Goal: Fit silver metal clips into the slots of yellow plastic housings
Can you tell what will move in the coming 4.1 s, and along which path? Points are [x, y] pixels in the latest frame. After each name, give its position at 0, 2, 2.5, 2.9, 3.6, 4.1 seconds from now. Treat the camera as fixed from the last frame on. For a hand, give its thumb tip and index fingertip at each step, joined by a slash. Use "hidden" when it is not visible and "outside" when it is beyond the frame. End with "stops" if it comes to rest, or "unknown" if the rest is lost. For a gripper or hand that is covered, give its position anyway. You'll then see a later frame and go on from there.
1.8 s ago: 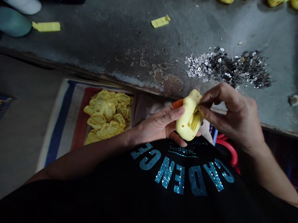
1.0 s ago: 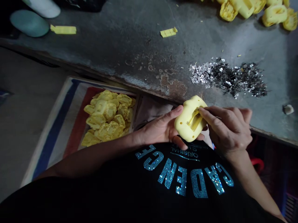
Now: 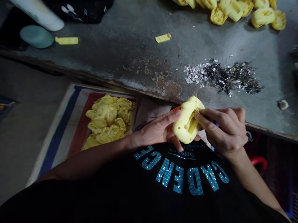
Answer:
yellow plastic housing: hidden hidden hidden hidden [199, 65] [205, 75]
yellow plastic housing: hidden hidden hidden hidden [177, 66] [181, 85]
yellow plastic housing: hidden hidden hidden hidden [167, 52] [165, 69]
right hand: [201, 121]/[192, 113] [184, 27]/[188, 13] unknown

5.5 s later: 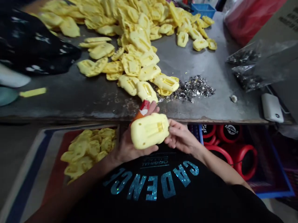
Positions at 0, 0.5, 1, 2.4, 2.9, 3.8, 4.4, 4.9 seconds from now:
yellow plastic housing: [149, 131] [154, 125] [162, 125] hidden [191, 133] [161, 132] [163, 137] [164, 137]
left hand: [158, 147]/[155, 110] [146, 120]/[160, 110] [157, 118]/[169, 112] unknown
right hand: [169, 125]/[165, 126] [193, 102]/[194, 100] [194, 103]/[193, 99] [197, 104]/[197, 105] [205, 110]/[204, 111] [176, 121]/[170, 119] [178, 127]/[168, 122] [179, 128]/[171, 124]

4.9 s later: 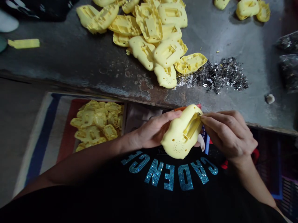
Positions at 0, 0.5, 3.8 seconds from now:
yellow plastic housing: [183, 132] [182, 133] [166, 106]
left hand: [185, 110]/[200, 109] [185, 112]/[201, 111] [162, 121]/[172, 100]
right hand: [202, 125]/[198, 119] [202, 124]/[200, 119] [233, 98]/[231, 97]

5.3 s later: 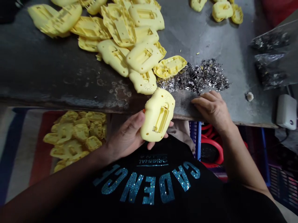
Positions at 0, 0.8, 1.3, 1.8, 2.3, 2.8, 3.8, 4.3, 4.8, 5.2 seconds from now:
yellow plastic housing: [158, 115] [161, 124] [162, 133] [161, 133] [159, 134] [160, 137] [175, 128] [125, 115] [137, 118] [145, 121]
silver metal clip: hidden [184, 119] [170, 125] [167, 126] [170, 125] [170, 126] hidden hidden hidden hidden
left hand: [141, 111]/[167, 112] [150, 114]/[174, 116] [148, 123]/[176, 121] [149, 123]/[176, 120] [144, 123]/[176, 121] [144, 128]/[174, 124] [168, 150]/[173, 131] [109, 120]/[133, 99] [126, 119]/[147, 105] [135, 120]/[153, 107]
right hand: [195, 103]/[191, 104] [185, 123]/[185, 122] [175, 131]/[166, 131] [175, 131]/[161, 130] [182, 131]/[166, 128] [181, 131]/[168, 127] [176, 127]/[179, 108] [173, 93]/[171, 93] [178, 118]/[175, 116] [177, 118]/[177, 117]

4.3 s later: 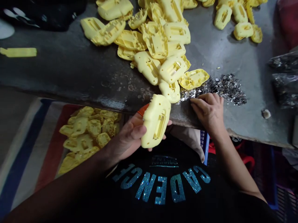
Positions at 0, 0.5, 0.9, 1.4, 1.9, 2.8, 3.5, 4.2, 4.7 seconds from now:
yellow plastic housing: [156, 121] [166, 125] [172, 128] [179, 141] [181, 146] [179, 143] [181, 147] [130, 138] hidden
yellow plastic housing: [194, 79] [194, 79] [194, 79] [194, 79] [194, 79] [194, 79] [194, 79] [194, 79] [198, 74]
silver metal clip: hidden [193, 123] [194, 125] [192, 134] [189, 136] [184, 135] hidden hidden hidden
left hand: [147, 126]/[161, 107] [160, 126]/[172, 112] [169, 129]/[176, 115] [175, 129]/[193, 131] [178, 135]/[194, 133] [174, 136]/[189, 125] [185, 159]/[185, 129] [118, 145]/[124, 131] unknown
right hand: [193, 103]/[191, 102] [195, 127]/[193, 125] [194, 127]/[195, 126] [194, 137]/[190, 135] [190, 137]/[190, 138] [190, 134]/[190, 138] [184, 143]/[184, 122] [184, 104]/[178, 93] [207, 82]/[203, 84]

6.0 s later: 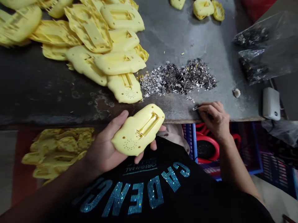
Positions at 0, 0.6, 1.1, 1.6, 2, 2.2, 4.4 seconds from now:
yellow plastic housing: [138, 130] [149, 137] [142, 147] [142, 149] [144, 149] [143, 150] [118, 141]
silver metal clip: [195, 108] [192, 110] [167, 125] [163, 125] [164, 127] [164, 128] hidden
left hand: [130, 110]/[160, 117] [142, 120]/[167, 124] [134, 127]/[165, 133] [136, 129]/[166, 133] [137, 129]/[167, 133] [135, 128]/[166, 133] [123, 173]/[127, 113]
right hand: [200, 110]/[198, 112] [193, 114]/[193, 113] [171, 129]/[167, 130] [171, 129]/[163, 131] [171, 130]/[163, 130] [172, 129]/[160, 130] [152, 124]/[153, 114]

